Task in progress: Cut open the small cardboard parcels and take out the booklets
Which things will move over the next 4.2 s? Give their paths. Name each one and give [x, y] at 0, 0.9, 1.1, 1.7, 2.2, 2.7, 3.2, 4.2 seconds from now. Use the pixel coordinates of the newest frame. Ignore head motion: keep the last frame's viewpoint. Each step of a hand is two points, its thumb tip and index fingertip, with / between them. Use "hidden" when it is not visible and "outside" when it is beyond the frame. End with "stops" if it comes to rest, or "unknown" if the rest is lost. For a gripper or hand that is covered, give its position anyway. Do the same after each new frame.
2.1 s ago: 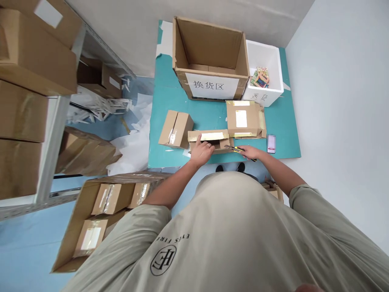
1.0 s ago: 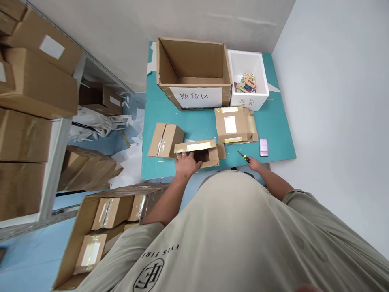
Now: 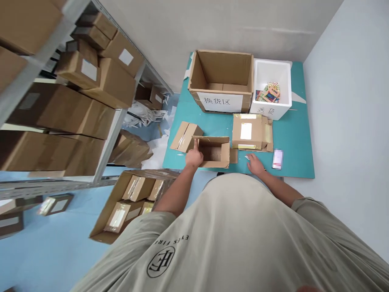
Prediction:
small cardboard box with yellowish tape: [213, 152] [155, 160] [146, 162] [144, 166] [220, 143] [257, 133] [255, 126] [255, 126]
white foam wrapping sheet: [192, 161] [192, 161] [192, 161] [192, 161] [192, 161] [192, 161] [206, 149] [195, 137]
left hand: [203, 154]/[193, 140] [196, 154]/[198, 143] [195, 153]/[202, 148] [198, 146]/[203, 141] [207, 131]/[205, 130] [235, 138]/[221, 131] [206, 163]/[198, 158] [218, 145]/[216, 140]
right hand: [248, 162]/[245, 155] [243, 156]/[238, 158] [245, 159]/[240, 159] [248, 148]/[245, 147] [263, 142]/[279, 133] [259, 150]/[266, 140] [256, 159]/[253, 154] [232, 149]/[235, 145]

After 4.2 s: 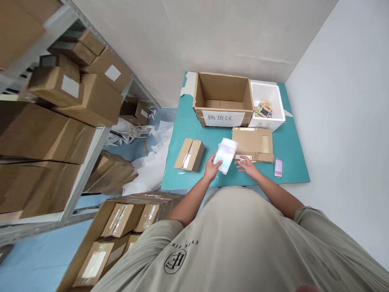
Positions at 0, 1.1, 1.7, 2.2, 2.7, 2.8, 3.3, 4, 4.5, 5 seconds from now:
blue cartoon-cover booklet: hidden [256, 150] [252, 149] [233, 144] [249, 153] [252, 150] [257, 144] [266, 135] [265, 134] [260, 138]
white foam wrapping sheet: [226, 155] [261, 149] [275, 141] [268, 138] [263, 135] [260, 136] [249, 141] hidden hidden hidden
left hand: [224, 159]/[219, 155] [228, 153]/[226, 149] [250, 146]/[243, 152] [232, 141]/[227, 147] [251, 149]/[244, 151] [252, 146]/[244, 149] [231, 139]/[224, 139] [211, 136]/[204, 137] [264, 144]/[249, 148] [271, 150]/[255, 141]
right hand: [236, 161]/[238, 157] [258, 152]/[255, 147] [258, 146]/[251, 145] [263, 146]/[263, 146] [257, 146]/[248, 143] [260, 146]/[247, 144] [260, 139]/[258, 137] [267, 137]/[269, 128] [270, 142]/[265, 129] [283, 139]/[255, 137]

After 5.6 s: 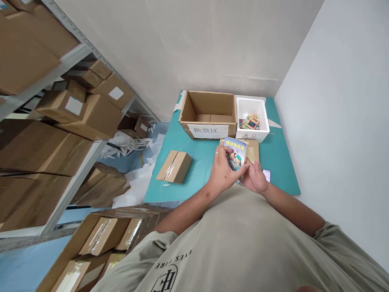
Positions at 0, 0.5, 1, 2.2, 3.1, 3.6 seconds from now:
left hand: [246, 165]/[231, 153] [238, 159]/[229, 152] [220, 150]/[221, 156] [212, 136]/[211, 149] [211, 138]/[211, 149] [241, 160]/[239, 155]
right hand: [253, 156]/[230, 153] [248, 155]/[232, 152] [245, 156]/[241, 151] [246, 153]/[244, 146] [245, 153]/[243, 145] [244, 155]/[240, 151]

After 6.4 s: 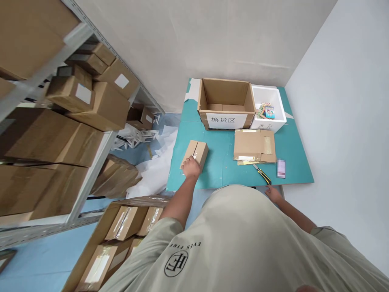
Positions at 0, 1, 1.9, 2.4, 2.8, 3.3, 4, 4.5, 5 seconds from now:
small cardboard parcel with clear tape: [194, 156] [226, 166] [236, 167] [237, 169] [236, 169] [236, 167] [239, 169] [232, 168] [235, 169]
yellow and black utility knife: [263, 174] [264, 172] [247, 165] [235, 168] [235, 167] [257, 160] [269, 164] [265, 160] [257, 167]
left hand: [200, 165]/[194, 158] [219, 181]/[218, 161] [228, 180]/[222, 157] [229, 180]/[225, 157] [226, 178]/[225, 156] [224, 178]/[224, 160] [226, 178]/[228, 161] [231, 180]/[230, 157] [236, 169]/[238, 159]
right hand: [265, 191]/[264, 187] [264, 181]/[262, 175] [250, 170]/[249, 168] [240, 171]/[239, 168] [239, 170]/[240, 168] [258, 166]/[258, 164] [268, 169]/[266, 167] [260, 167]/[257, 166] [256, 175]/[253, 174]

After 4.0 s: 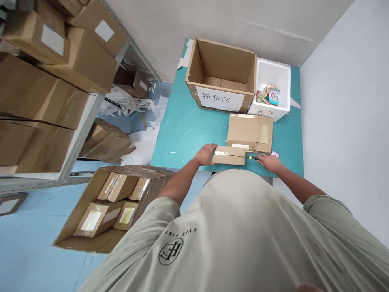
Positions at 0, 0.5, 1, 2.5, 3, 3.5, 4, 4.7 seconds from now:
small cardboard parcel with clear tape: [229, 156] [222, 153] [224, 155] [218, 150] [211, 155] [214, 158] stops
yellow and black utility knife: [254, 158] [250, 155] [244, 161] [247, 166] [255, 164] [239, 159] stops
left hand: [214, 163]/[219, 146] [219, 165]/[221, 142] [225, 155]/[230, 145] [218, 148]/[221, 138] [207, 152]/[207, 142] [210, 155]/[210, 146] [212, 156]/[212, 148] [216, 157]/[218, 158]
right hand: [257, 161]/[257, 158] [250, 158]/[248, 155] [244, 165]/[242, 163] [247, 171]/[245, 169] [251, 166]/[251, 164] [237, 162]/[234, 157] stops

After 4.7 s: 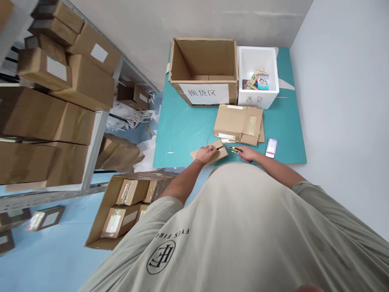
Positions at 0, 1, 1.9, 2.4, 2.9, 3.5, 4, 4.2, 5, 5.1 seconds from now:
small cardboard parcel with clear tape: [211, 153] [210, 145] [214, 144] [211, 146] [222, 147] [218, 147] [219, 147] [218, 148] [215, 150] [215, 150]
yellow and black utility knife: [237, 152] [239, 156] [250, 157] [250, 149] [242, 143] [229, 144] [235, 138] [246, 139] [233, 147] [233, 146]
left hand: [213, 152]/[216, 153] [221, 156]/[220, 148] [222, 154]/[219, 152] [216, 154]/[198, 140] [212, 152]/[212, 146] [210, 147]/[212, 139] [209, 149]/[211, 140] [207, 150]/[210, 140] [204, 152]/[205, 143] [204, 152]/[205, 143]
right hand: [235, 153]/[233, 148] [237, 157]/[235, 151] [247, 156]/[249, 150] [247, 149]/[249, 145] [241, 148]/[242, 141] [233, 147]/[228, 144] [242, 140]/[239, 138] [249, 140]/[246, 136] [232, 150]/[231, 145] [232, 150]/[231, 144]

